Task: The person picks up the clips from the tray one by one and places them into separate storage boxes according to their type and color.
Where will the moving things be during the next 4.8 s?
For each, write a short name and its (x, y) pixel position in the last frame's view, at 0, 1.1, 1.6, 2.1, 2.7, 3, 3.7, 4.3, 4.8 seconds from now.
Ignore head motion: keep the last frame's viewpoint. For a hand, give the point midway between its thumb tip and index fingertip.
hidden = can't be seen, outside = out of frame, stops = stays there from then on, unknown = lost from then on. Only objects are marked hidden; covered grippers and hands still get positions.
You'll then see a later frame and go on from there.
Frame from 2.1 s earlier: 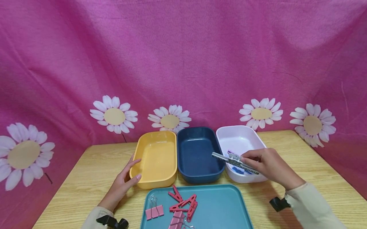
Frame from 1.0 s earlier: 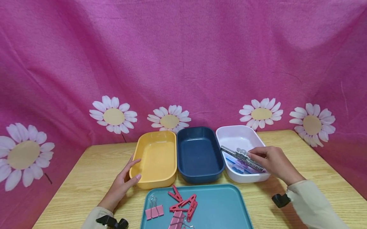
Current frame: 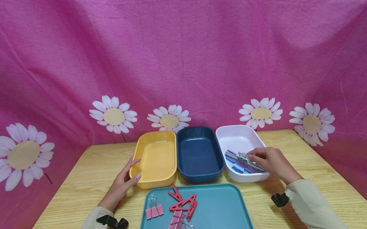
long silver metal clip: (244, 161) (230, 156) stops
right hand: (247, 154) (247, 154) (246, 154) (242, 155) (237, 157) (229, 159) (211, 154) (197, 157) (195, 171)

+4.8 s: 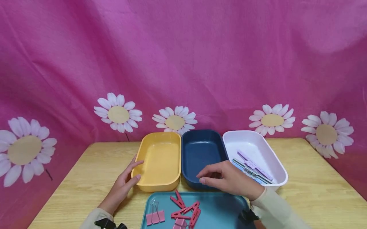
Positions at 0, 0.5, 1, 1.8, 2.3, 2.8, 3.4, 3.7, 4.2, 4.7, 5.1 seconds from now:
right hand: (200, 178) (196, 194) (193, 204) (194, 209) (194, 206) (197, 205) stops

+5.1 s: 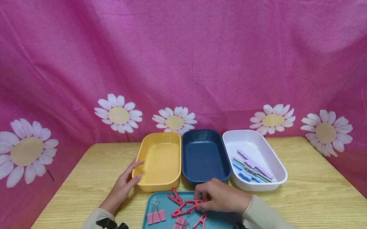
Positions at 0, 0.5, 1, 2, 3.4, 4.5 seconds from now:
red clothespin: (196, 204) (197, 199) (199, 193) (205, 181) (213, 169) (210, 178)
right hand: (197, 201) (198, 198) (201, 192) (208, 181) (215, 170) (215, 169)

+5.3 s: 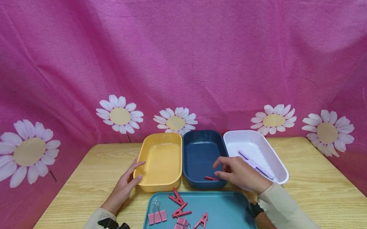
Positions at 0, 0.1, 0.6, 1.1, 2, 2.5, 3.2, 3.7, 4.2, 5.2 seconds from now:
right hand: (215, 170) (214, 171) (212, 173) (209, 179) (203, 199) (202, 206) (202, 209) (202, 212) (202, 215) (204, 216)

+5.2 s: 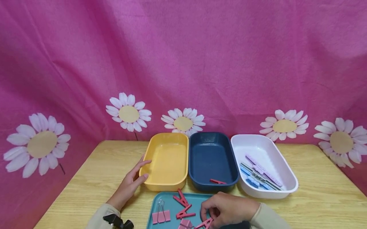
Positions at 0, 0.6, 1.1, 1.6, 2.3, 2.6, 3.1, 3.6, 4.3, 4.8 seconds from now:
red clothespin: (206, 224) (208, 224) (209, 223) (207, 221) (207, 215) (206, 214) (205, 207) (207, 195) (213, 179) (219, 173)
right hand: (208, 220) (207, 220) (207, 220) (208, 217) (208, 211) (209, 210) (209, 204) (211, 192) (215, 178) (220, 173)

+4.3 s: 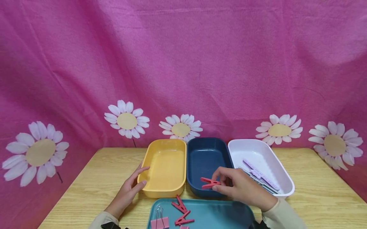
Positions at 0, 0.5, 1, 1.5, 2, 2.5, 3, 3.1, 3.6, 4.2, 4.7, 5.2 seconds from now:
red clothespin: (211, 183) (216, 177) (218, 173) (220, 171) (221, 170) (221, 169) (221, 170) (221, 170) (220, 169) (219, 169) (219, 169) (216, 178)
right hand: (213, 183) (218, 178) (220, 174) (222, 172) (223, 171) stops

